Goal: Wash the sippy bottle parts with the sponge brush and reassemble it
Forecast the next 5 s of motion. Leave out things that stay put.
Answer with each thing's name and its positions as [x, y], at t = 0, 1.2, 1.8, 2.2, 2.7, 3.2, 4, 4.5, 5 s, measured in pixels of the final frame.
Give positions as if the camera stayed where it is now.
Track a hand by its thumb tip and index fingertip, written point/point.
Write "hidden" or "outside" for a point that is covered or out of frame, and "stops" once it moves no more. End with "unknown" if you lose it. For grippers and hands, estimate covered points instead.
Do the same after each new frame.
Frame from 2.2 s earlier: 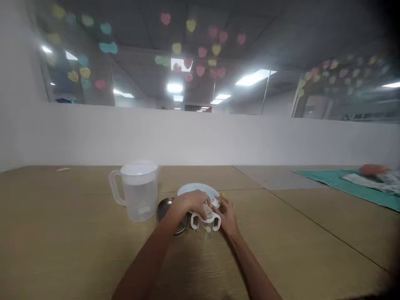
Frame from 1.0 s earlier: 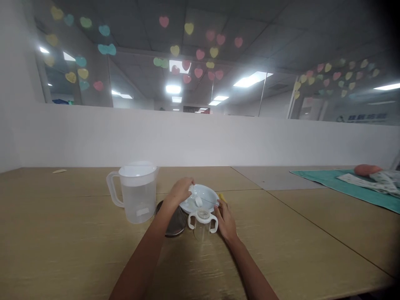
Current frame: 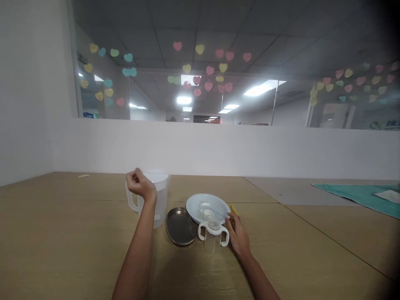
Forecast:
translucent plastic pitcher: [154, 198] [165, 190] [173, 196] [166, 192] [153, 196] [156, 194] stops
yellow sponge brush with green handle: [234, 210] [234, 210] [234, 210] [234, 210] [234, 210] [234, 210] [234, 210] [238, 220] [238, 219]
left hand: [135, 169]/[139, 173] [187, 176]/[184, 164] [192, 169]/[185, 158] [172, 163]/[156, 156] [143, 174]/[123, 178] [143, 172]/[133, 173] [207, 205]/[203, 207] unknown
right hand: [227, 218]/[226, 214] [227, 218]/[226, 214] [227, 218]/[226, 213] [228, 218]/[226, 214] [228, 218]/[226, 214] [228, 218]/[227, 219] [232, 228]/[230, 218] [242, 232]/[242, 234] [241, 232]/[241, 234]

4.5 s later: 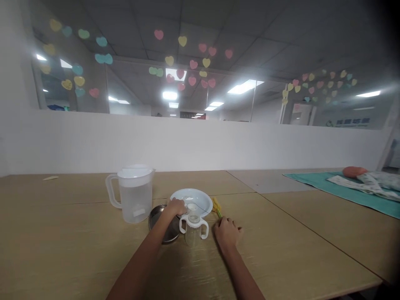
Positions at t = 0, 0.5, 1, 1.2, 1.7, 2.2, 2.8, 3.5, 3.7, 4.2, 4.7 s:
yellow sponge brush with green handle: [218, 211] [219, 210] [227, 203] [227, 201] [226, 197] [220, 190] [200, 202] [207, 198] [207, 196] [207, 197] [205, 201]
clear straw with white weighted ball: hidden hidden [187, 188] [192, 186] [186, 186] [187, 184] [182, 180] [171, 198] [168, 204] [158, 222] [158, 222]
right hand: [222, 222]/[222, 223] [221, 221]/[221, 223] [225, 223]/[225, 211] [225, 221]/[225, 209] [223, 215]/[222, 206] [223, 214]/[223, 202] [220, 218]/[212, 202] [224, 218]/[218, 204] [224, 216]/[219, 205] [222, 217]/[216, 208] [222, 217]/[216, 211]

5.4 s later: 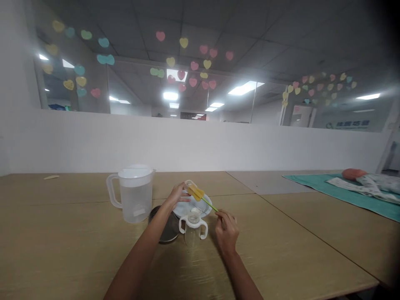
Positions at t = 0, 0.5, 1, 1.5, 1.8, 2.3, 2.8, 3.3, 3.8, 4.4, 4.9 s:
yellow sponge brush with green handle: [202, 198] [204, 198] [203, 198] [203, 197] [201, 203] [201, 209] [208, 204] stops
clear dome bottle cap: [190, 187] [197, 187] [167, 196] [161, 207] [157, 214] [157, 214] [157, 214] [157, 214] [157, 214] hidden hidden
clear silicone nipple: hidden hidden hidden hidden [188, 203] [181, 203] [171, 225] stops
white screw collar ring: [195, 212] [195, 212] [195, 212] [195, 212] [195, 212] [195, 212] [195, 212] [195, 211] [189, 197] [194, 190] [183, 185]
left hand: [186, 181]/[190, 184] [196, 180]/[198, 185] [165, 197]/[169, 189] [172, 199]/[172, 199] [185, 204]/[189, 203] [178, 203]/[181, 201] unknown
right hand: [221, 217]/[215, 214] [216, 223]/[208, 219] [218, 223]/[210, 220] [218, 222]/[211, 218] [220, 222]/[212, 219] [220, 221]/[214, 224] [224, 219]/[219, 220] stops

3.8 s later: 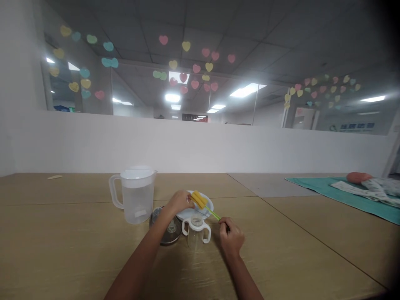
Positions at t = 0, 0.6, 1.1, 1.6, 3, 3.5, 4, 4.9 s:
white screw collar ring: [191, 199] [195, 192] [185, 187] [171, 223] [171, 226] [171, 226] [170, 228] [169, 228]
left hand: [194, 207]/[190, 204] [194, 196]/[201, 185] [185, 188]/[185, 184] [177, 223]/[175, 212] [183, 225]/[173, 227] [176, 221]/[173, 215] [179, 228]/[176, 220] [171, 205]/[173, 206]

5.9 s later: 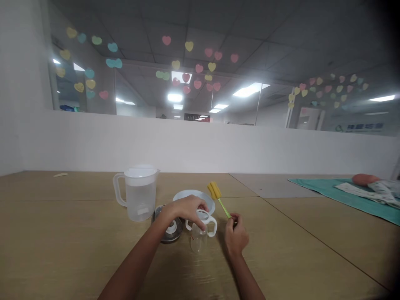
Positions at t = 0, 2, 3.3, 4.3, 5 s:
yellow sponge brush with green handle: [218, 198] [228, 215] [226, 220] stops
clear sippy bottle with white handles: [199, 231] [215, 236] [191, 232] stops
clear straw with white weighted ball: [166, 219] [166, 219] [166, 219] hidden [170, 206]
thin wire straw brush: hidden [204, 201] [195, 195] [201, 198] [201, 193]
left hand: [203, 229]/[208, 213] [220, 238]/[218, 217] [195, 240]/[204, 223] [171, 211]/[174, 210] [176, 194]/[174, 198]
right hand: [233, 219]/[231, 215] [235, 224]/[231, 221] [202, 202]/[198, 200] [206, 206]/[203, 195] [217, 193]/[213, 196]

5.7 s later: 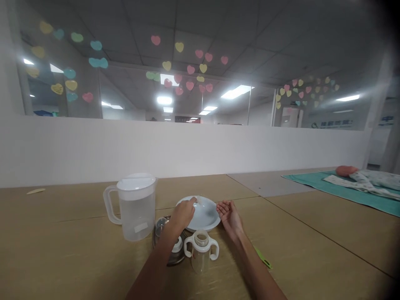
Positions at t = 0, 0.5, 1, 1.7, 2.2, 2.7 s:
clear straw with white weighted ball: [194, 205] [200, 207] [205, 208] [195, 203] [204, 201] [196, 216]
thin wire straw brush: [211, 206] [215, 211] [215, 210] [210, 207] [228, 212] [210, 214]
left hand: [192, 206]/[196, 203] [201, 205]/[201, 209] [208, 207]/[209, 212] [205, 204]/[207, 208] [205, 200]/[207, 202] [197, 214]/[200, 217]
right hand: [230, 198]/[224, 203] [235, 202]/[230, 209] [227, 201]/[220, 208] [221, 200]/[215, 206] [245, 198]/[238, 206] [223, 205]/[218, 212]

